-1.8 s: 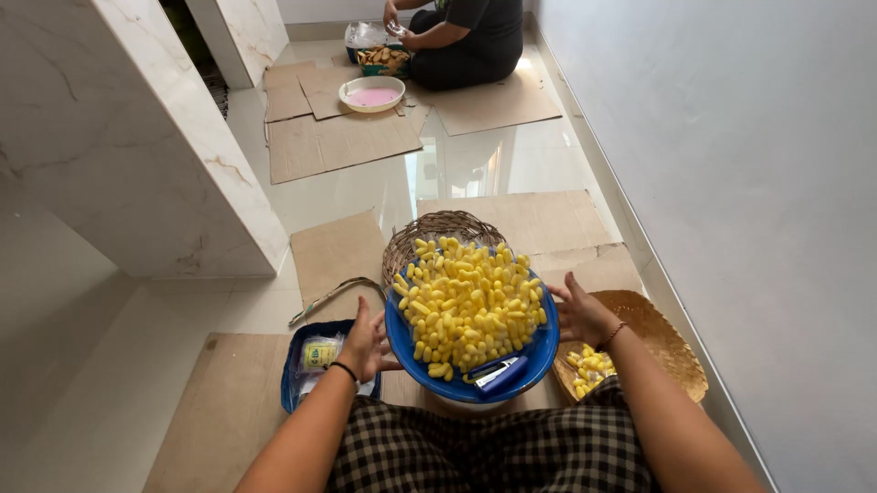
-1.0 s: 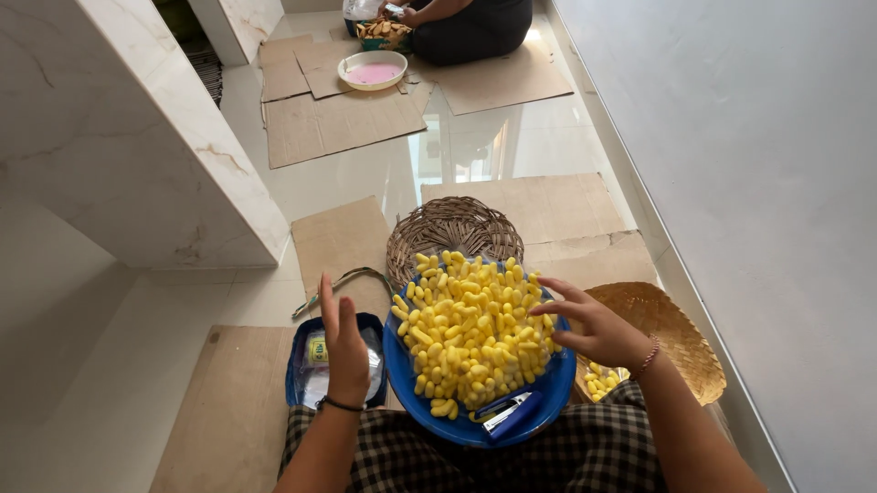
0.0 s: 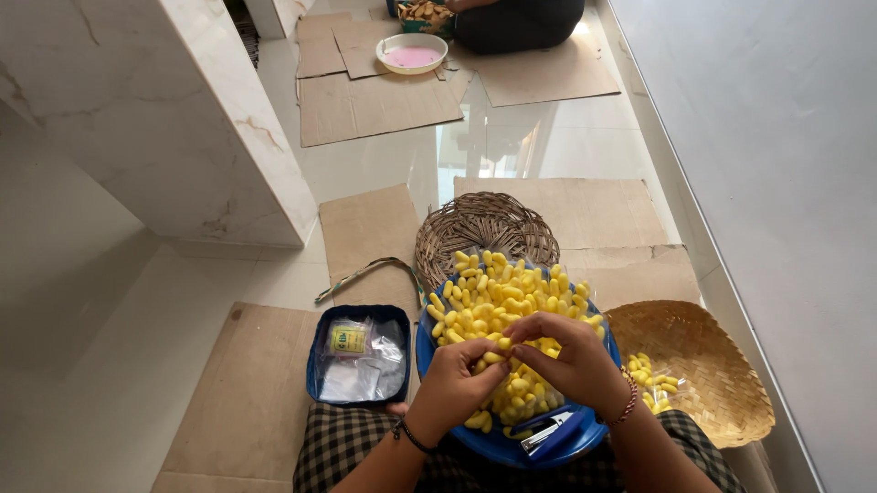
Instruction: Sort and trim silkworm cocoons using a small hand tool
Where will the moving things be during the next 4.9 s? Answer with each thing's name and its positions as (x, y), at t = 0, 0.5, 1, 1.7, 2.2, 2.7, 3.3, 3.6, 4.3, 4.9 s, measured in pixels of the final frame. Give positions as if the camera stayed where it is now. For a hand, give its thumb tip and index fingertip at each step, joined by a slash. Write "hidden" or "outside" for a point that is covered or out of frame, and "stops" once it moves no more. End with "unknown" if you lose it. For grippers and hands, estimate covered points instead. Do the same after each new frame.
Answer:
clear packet of yellow cocoons: (499, 359) (501, 363) (504, 368) (507, 367) (508, 368) (507, 371) (509, 376) (509, 379) (508, 378) (497, 384)
left hand: (508, 363)/(512, 358) (504, 358)/(508, 349) (510, 366)/(507, 362) (512, 368)/(513, 369) (511, 373)/(509, 381) (513, 369)/(514, 372) (503, 357)/(509, 365) (510, 363)/(516, 372) (522, 379)/(518, 372) (511, 372)/(506, 369)
right hand: (512, 351)/(514, 344) (519, 372)/(518, 346) (508, 376)/(516, 360) (509, 376)/(532, 378) (523, 359)/(550, 370) (517, 369)/(527, 367) (518, 368)/(532, 372) (511, 372)/(517, 367) (516, 371)/(531, 371) (555, 454)/(537, 414)

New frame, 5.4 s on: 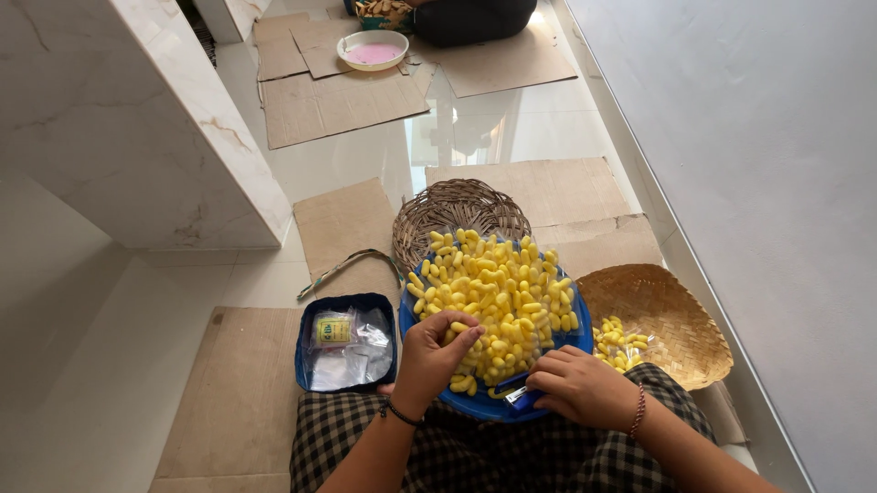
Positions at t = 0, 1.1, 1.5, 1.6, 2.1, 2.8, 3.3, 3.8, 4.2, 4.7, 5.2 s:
small blue stapler: (532, 393) (542, 343) (528, 344) (527, 345) (527, 346) (521, 349) (529, 351) (519, 348) (519, 346) (521, 352) (528, 350)
left hand: (481, 331)/(478, 330) (492, 343)/(489, 338) (493, 346)/(490, 343) (494, 347)/(489, 342) (504, 369)/(494, 329) (503, 363)/(495, 343) (493, 345)/(492, 341) (488, 349)/(488, 346) (505, 372)/(498, 327) (505, 375)/(494, 340) (501, 384)/(493, 338)
right hand: (532, 404)/(528, 390) (529, 371)/(528, 325) (512, 371)/(522, 335) (513, 369)/(527, 338) (514, 370)/(524, 341) (506, 368)/(524, 348) (516, 378)/(526, 342) (505, 372)/(520, 344) (507, 367)/(514, 337) (499, 371)/(520, 346) (514, 375)/(502, 325)

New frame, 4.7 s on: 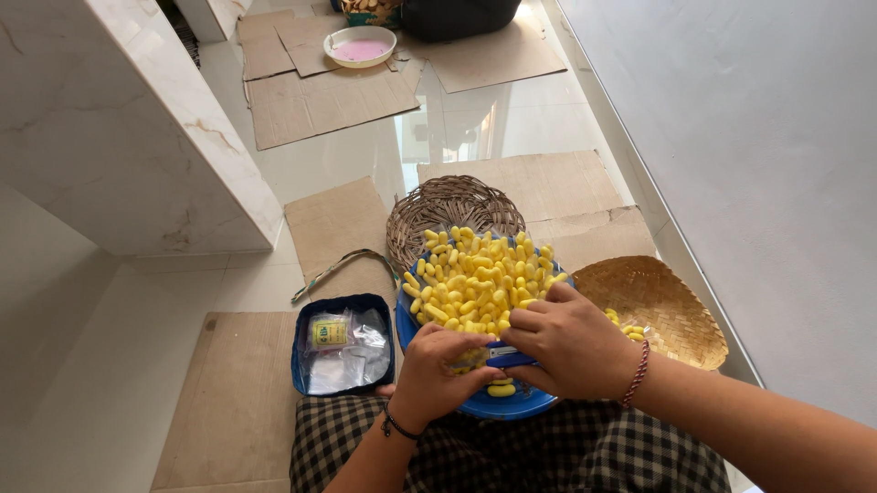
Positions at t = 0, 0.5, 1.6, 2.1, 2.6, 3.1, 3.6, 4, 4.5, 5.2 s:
small blue stapler: (518, 353) (525, 350) (526, 401) (529, 396) (531, 388) stops
clear packet of yellow cocoons: (469, 360) (477, 361) (463, 342) (458, 334) (490, 290) (486, 295) (486, 298) (487, 299) (485, 302) (492, 289)
left hand: (502, 377)/(490, 341) (499, 386)/(489, 339) (470, 327)/(470, 325) (465, 321)/(465, 319) (492, 284)/(489, 260) (493, 309)/(480, 278) (492, 316)/(478, 286) (491, 319)/(477, 291) (492, 321)/(474, 286) (507, 329)/(487, 289)
right hand: (496, 374)/(517, 347) (512, 376)/(498, 326) (521, 419)/(505, 387) (522, 412)/(509, 392) (497, 303)/(497, 293) (498, 310)/(505, 306) (497, 306)/(505, 309) (494, 317)/(515, 311) (490, 328)/(497, 313) (492, 315)/(510, 305)

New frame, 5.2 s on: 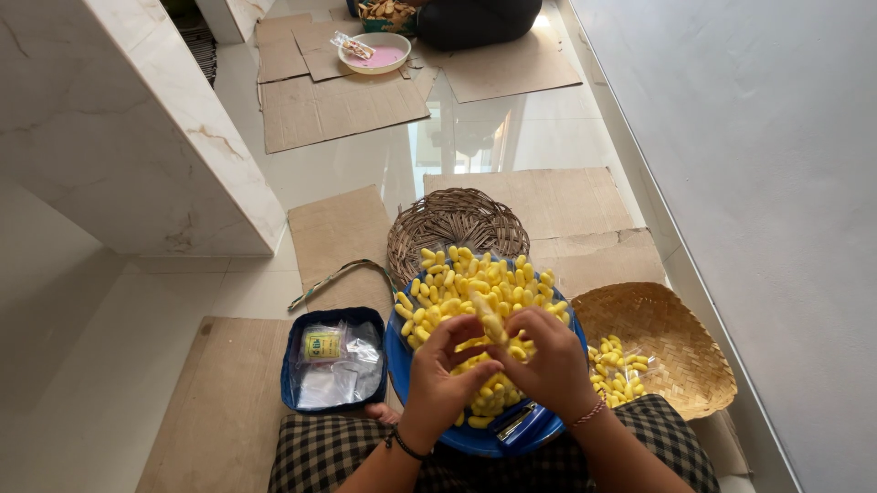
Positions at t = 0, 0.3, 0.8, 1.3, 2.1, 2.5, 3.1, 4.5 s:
clear packet of yellow cocoons: (489, 320) (483, 325) (512, 321) (624, 333) (622, 356) stops
left hand: (503, 366)/(484, 321) (480, 347)/(474, 317) (490, 361)/(475, 314) (391, 321)/(393, 310) (422, 328)/(416, 315) (458, 331)/(455, 317) (496, 412)/(481, 355) (498, 428)/(497, 423)
right hand: (488, 348)/(508, 340) (489, 348)/(506, 319) (526, 335)/(527, 327) (635, 336)/(633, 341) (505, 394)/(499, 375) (498, 389)/(489, 355) (513, 399)/(518, 397) (503, 404)/(505, 396)

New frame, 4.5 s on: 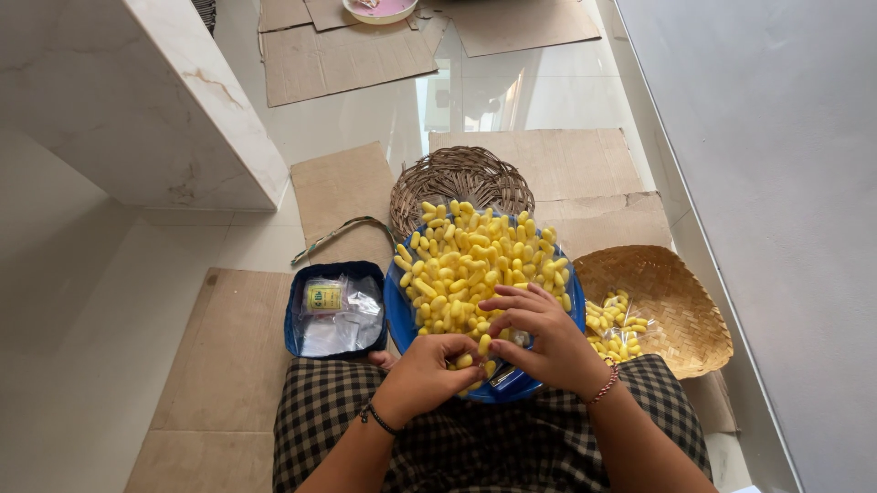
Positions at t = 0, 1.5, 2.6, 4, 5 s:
small blue stapler: (515, 375) (515, 375) (515, 375) (527, 361) (519, 347)
clear packet of yellow cocoons: (476, 356) (473, 341) (475, 346) (462, 338) (461, 352)
left hand: (485, 371)/(484, 366) (486, 342)/(476, 336) (491, 347)/(489, 340) (473, 331)/(467, 326) (482, 348)/(479, 345)
right hand: (490, 347)/(493, 341) (493, 338)/(498, 336) (488, 341)/(500, 343) (536, 375)/(529, 358) (507, 383)/(505, 324)

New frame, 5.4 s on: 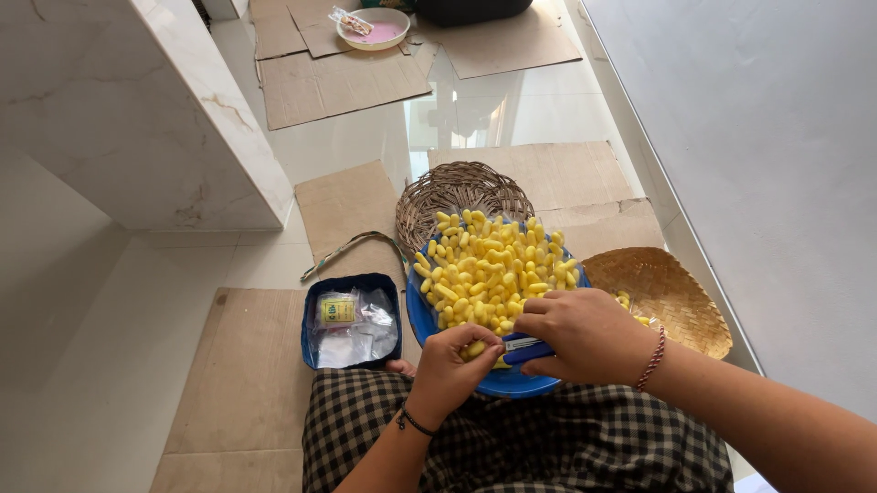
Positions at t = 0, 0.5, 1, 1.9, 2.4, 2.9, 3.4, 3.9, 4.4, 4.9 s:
small blue stapler: (532, 346) (532, 346) (530, 352) (534, 342) (530, 345) (528, 348) (531, 355) (546, 352) (530, 391) (538, 373)
clear packet of yellow cocoons: (484, 352) (484, 350) (487, 355) (487, 349) (486, 352) (484, 354) (487, 358) (479, 345) (478, 332) (484, 307)
left hand: (504, 348)/(499, 349) (509, 368)/(510, 331) (515, 371)/(508, 340) (501, 342)/(503, 335) (501, 345)/(501, 335) (516, 367)/(507, 332) (520, 373)/(509, 344) (493, 350)/(487, 328) (478, 326)/(478, 307) (485, 309)/(476, 289)
right hand: (523, 373)/(526, 338) (524, 371)/(529, 337) (521, 372)/(525, 343) (522, 367)/(530, 331) (519, 369)/(524, 339) (515, 368)/(523, 339) (513, 373)/(525, 347) (536, 377)/(526, 327) (525, 411)/(508, 374) (532, 389)/(528, 363)

